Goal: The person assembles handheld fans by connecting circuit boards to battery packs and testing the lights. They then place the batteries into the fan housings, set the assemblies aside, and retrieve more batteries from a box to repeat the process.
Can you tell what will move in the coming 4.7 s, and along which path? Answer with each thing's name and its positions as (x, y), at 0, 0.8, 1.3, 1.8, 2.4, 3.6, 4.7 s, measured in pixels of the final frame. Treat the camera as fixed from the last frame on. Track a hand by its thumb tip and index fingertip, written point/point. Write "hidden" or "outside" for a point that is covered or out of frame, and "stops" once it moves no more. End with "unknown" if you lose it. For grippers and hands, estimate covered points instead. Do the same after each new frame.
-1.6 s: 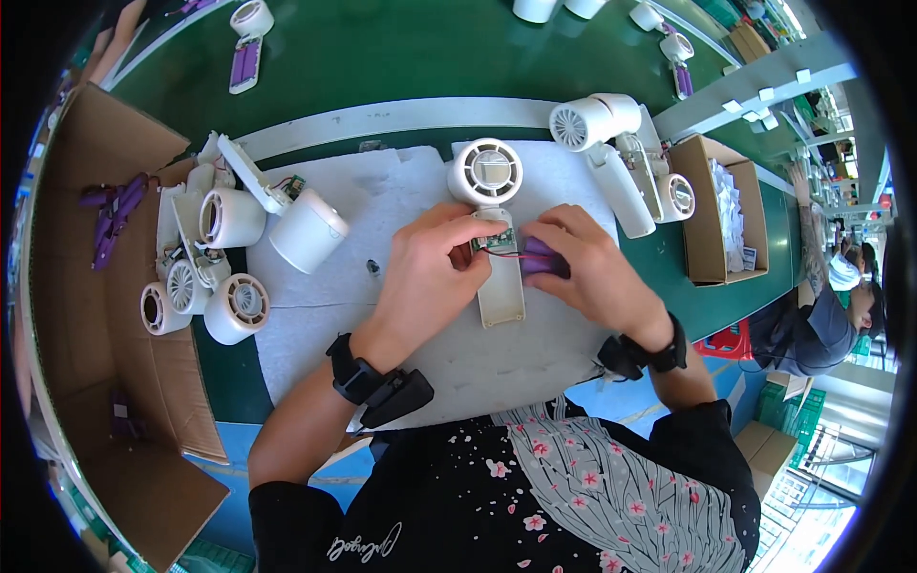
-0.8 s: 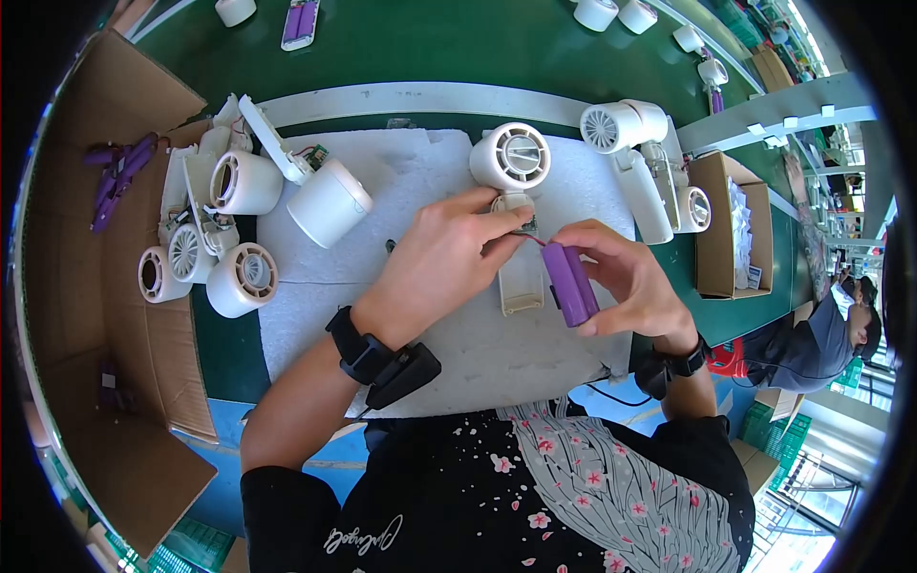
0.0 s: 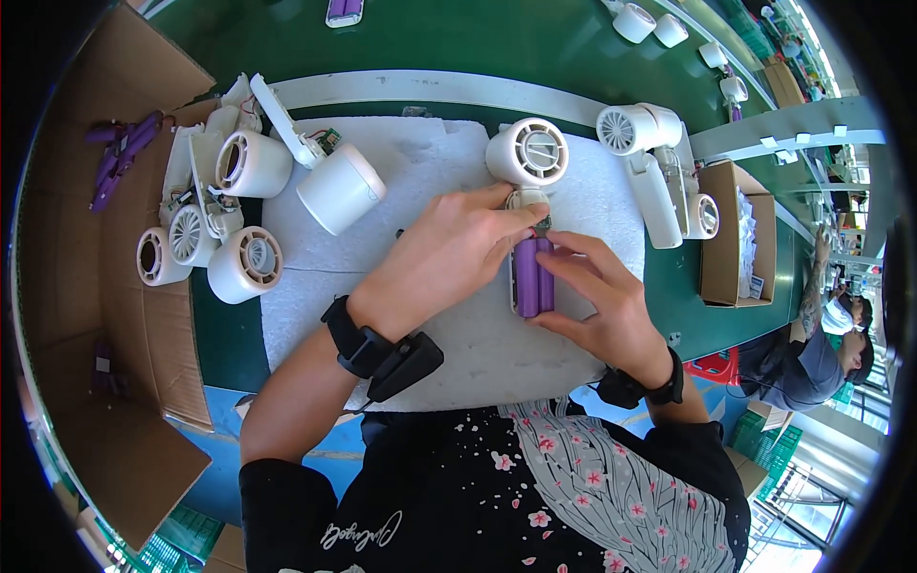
white handheld fan housing: (529, 199) (525, 199) (526, 202) (669, 20) stops
purple battery pack: (533, 276) (527, 267) (526, 274) (677, 43) stops
white handheld fan housing: (319, 168) (319, 168) (319, 168) (319, 168) (328, 156) (499, 177) (514, 199)
purple battery pack: hidden hidden hidden hidden hidden (158, 130) (585, 188)
left hand: (514, 234)/(543, 207) (520, 262)/(546, 204) (517, 267)/(540, 205) (512, 193)/(521, 142) (372, 211)/(357, 150) (156, 149)/(161, 115) (522, 200)/(545, 123)
right hand: (539, 319)/(541, 263) (536, 307)/(539, 257) (536, 315)/(531, 246) (560, 132)/(562, 90) (538, 187)/(532, 169) (523, 221)/(518, 173) (544, 202)/(560, 175)

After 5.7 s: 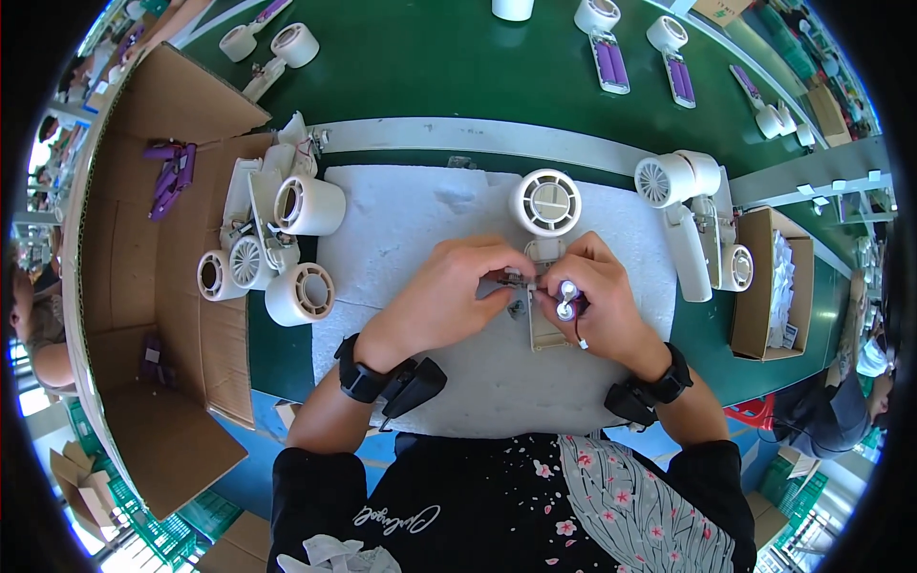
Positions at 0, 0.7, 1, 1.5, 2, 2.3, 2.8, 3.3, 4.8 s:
purple battery pack: (569, 299) (593, 304) hidden hidden hidden hidden hidden hidden (590, 296)
small green circuit board: (513, 278) (521, 286) (518, 287) (517, 282) (516, 279) (516, 277) (514, 275) (517, 275) (549, 267)
left hand: (513, 292)/(527, 277) (518, 303)/(533, 289) (528, 310)/(532, 291) (530, 284)/(530, 281) (524, 301)/(526, 294) (522, 295)/(524, 286) (513, 299)/(530, 271) (511, 298)/(531, 272) (523, 288)/(543, 255)
right hand: (542, 299)/(554, 292) (556, 298)/(562, 280) (562, 268)/(566, 246) (553, 293)/(553, 280) (550, 301)/(551, 290) (549, 295)/(546, 285) (547, 289)/(544, 276) (540, 297)/(538, 286) (550, 284)/(549, 248)

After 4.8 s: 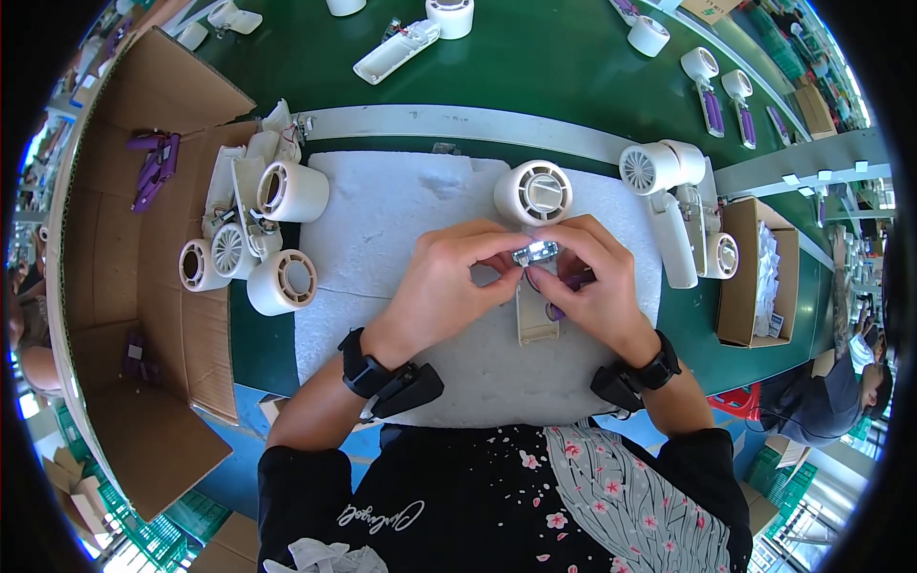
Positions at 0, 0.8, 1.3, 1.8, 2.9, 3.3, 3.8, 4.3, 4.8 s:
white handheld fan housing: (534, 241) (534, 241) (534, 241) (534, 241) (533, 244) (531, 242) (531, 244) (521, 227) (523, 230)
purple battery pack: (576, 282) (568, 287) (565, 309) (565, 310) (574, 295) (570, 291) (572, 289) (577, 278) (574, 320)
left hand: (509, 275)/(529, 241) (511, 279)/(529, 255) (510, 278)/(528, 252) (507, 277)/(531, 244) (521, 284)/(540, 257) (515, 279)/(537, 256) (514, 277)/(535, 254) (508, 262)/(531, 238) (510, 269)/(530, 238)
right hand: (536, 271)/(535, 234) (535, 276)/(538, 237) (546, 275)/(548, 250) (547, 274)/(546, 253) (592, 317)/(598, 301) (596, 308)/(598, 295) (594, 299)/(598, 289) (609, 305)/(614, 251) (588, 361)/(550, 267)

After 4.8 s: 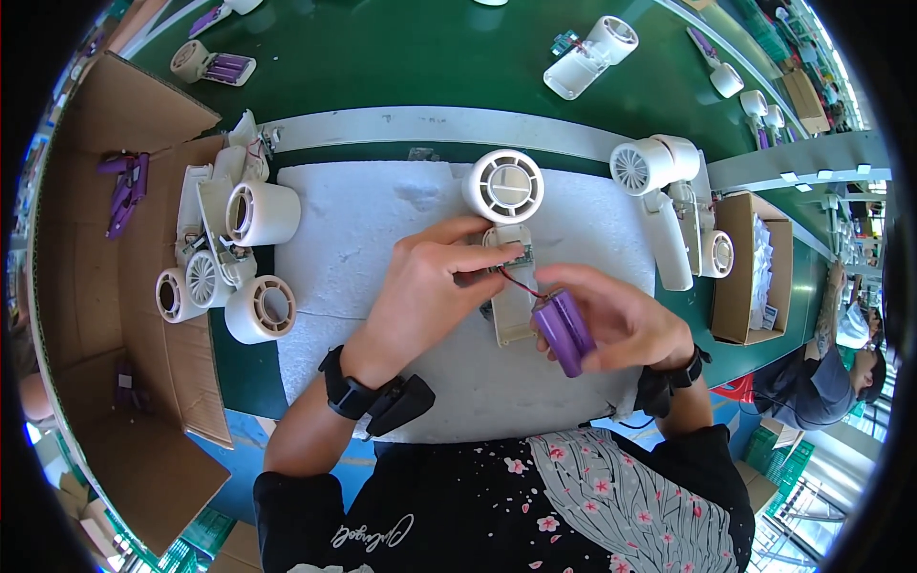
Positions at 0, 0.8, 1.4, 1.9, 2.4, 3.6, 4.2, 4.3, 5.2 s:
white handheld fan housing: (507, 235) (497, 232) (487, 232) (483, 236) (498, 245) outside stops
purple battery pack: (565, 332) (519, 313) (515, 306) (501, 299) (507, 309) (603, 30) stops
white handheld fan housing: (593, 56) (593, 56) (593, 56) (593, 56) (593, 56) outside outside outside (480, 227)
white handheld fan housing: outside outside outside outside outside outside outside outside (315, 169)
left hand: (495, 279)/(515, 246) (496, 279)/(519, 248) (496, 278)/(525, 248) (506, 304)/(522, 246) (504, 303)/(520, 243) (483, 238)/(490, 220) (511, 229)/(509, 221) (512, 229)/(507, 223) (119, 230)/(115, 211)
right hand: (580, 375)/(537, 276) (534, 353)/(521, 286) (535, 345)/(535, 314) (527, 336)/(533, 292) (524, 339)/(515, 276) outside outside (531, 13)/(533, 12) (488, 244)/(501, 194)

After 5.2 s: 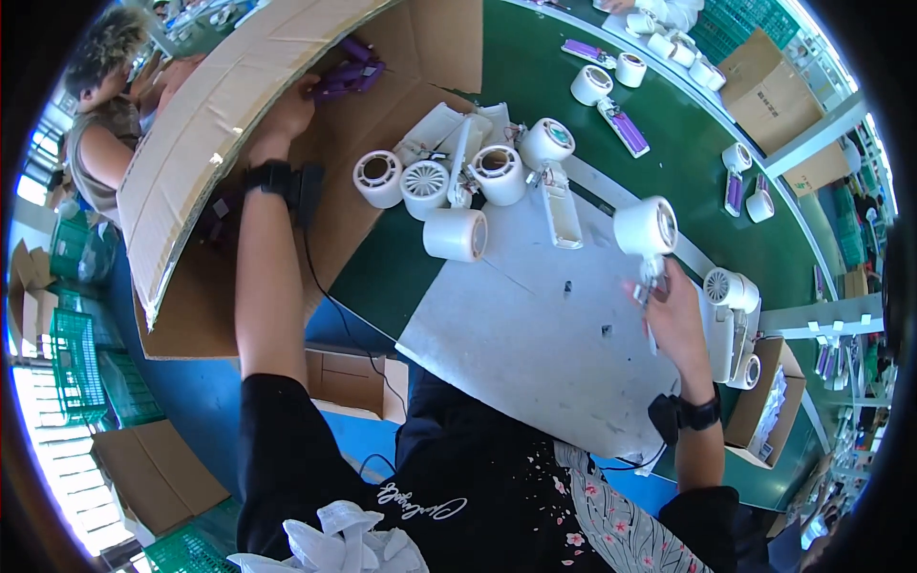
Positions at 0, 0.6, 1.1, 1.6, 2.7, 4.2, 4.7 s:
white handheld fan housing: (651, 264) (645, 300) stops
bunch of purple battery packs: (348, 73) (364, 64) (360, 80) (359, 88) (311, 87) (529, 265) (529, 265)
left hand: (314, 96)/(319, 80) (365, 85)/(357, 36) (364, 97)/(356, 61) (366, 101)/(352, 70) (314, 65)/(320, 75) (286, 172)/(218, 167) (236, 184)/(223, 182)
right hand: (623, 290)/(640, 264) (637, 326)/(650, 298) (637, 326)/(649, 301) (637, 326)/(647, 301) (636, 325)/(646, 300) (640, 317)/(649, 291) (638, 319)/(649, 293)

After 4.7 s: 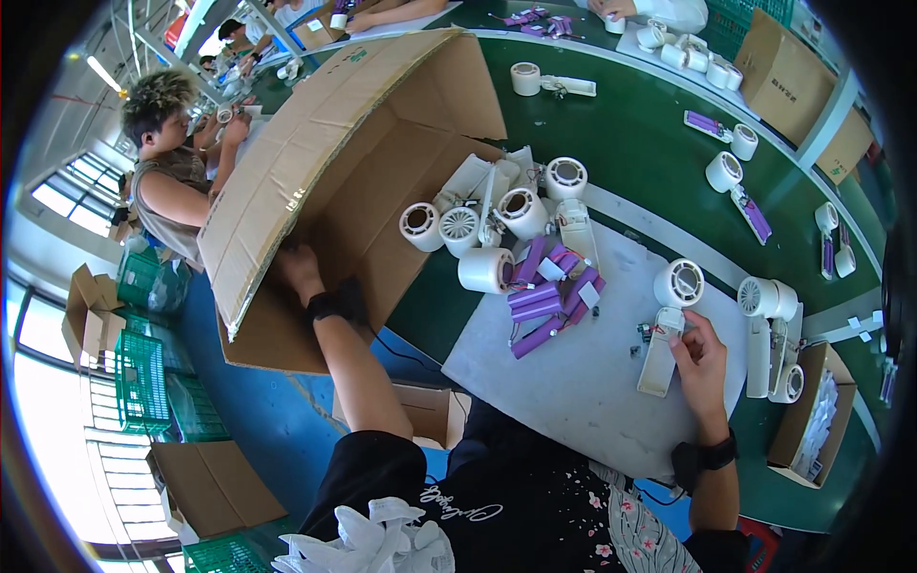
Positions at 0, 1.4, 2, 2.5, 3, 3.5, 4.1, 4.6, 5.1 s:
purple battery pack: hidden hidden (506, 270) (633, 344) (684, 376) (669, 389) (669, 393) (676, 393) (691, 381)
small green circuit board: (645, 331) (645, 331) (645, 331) (645, 331) (641, 340) (646, 352) (641, 341) (641, 354) (647, 343)
left hand: (293, 239)/(281, 237) (535, 200)/(529, 187) (516, 227)/(507, 221) (782, 375)/(774, 375) (636, 354)/(651, 335) (638, 366)/(655, 348) (630, 362)/(654, 346) (634, 368)/(652, 350) (641, 372)/(650, 355)
right hand: (669, 338)/(678, 311) (661, 339)/(671, 311) (668, 344)/(679, 315) (668, 408)/(681, 353) (660, 369)/(680, 363) (656, 371)/(670, 368) (655, 380)/(664, 374) (655, 389)/(666, 364) (664, 373)/(677, 347)

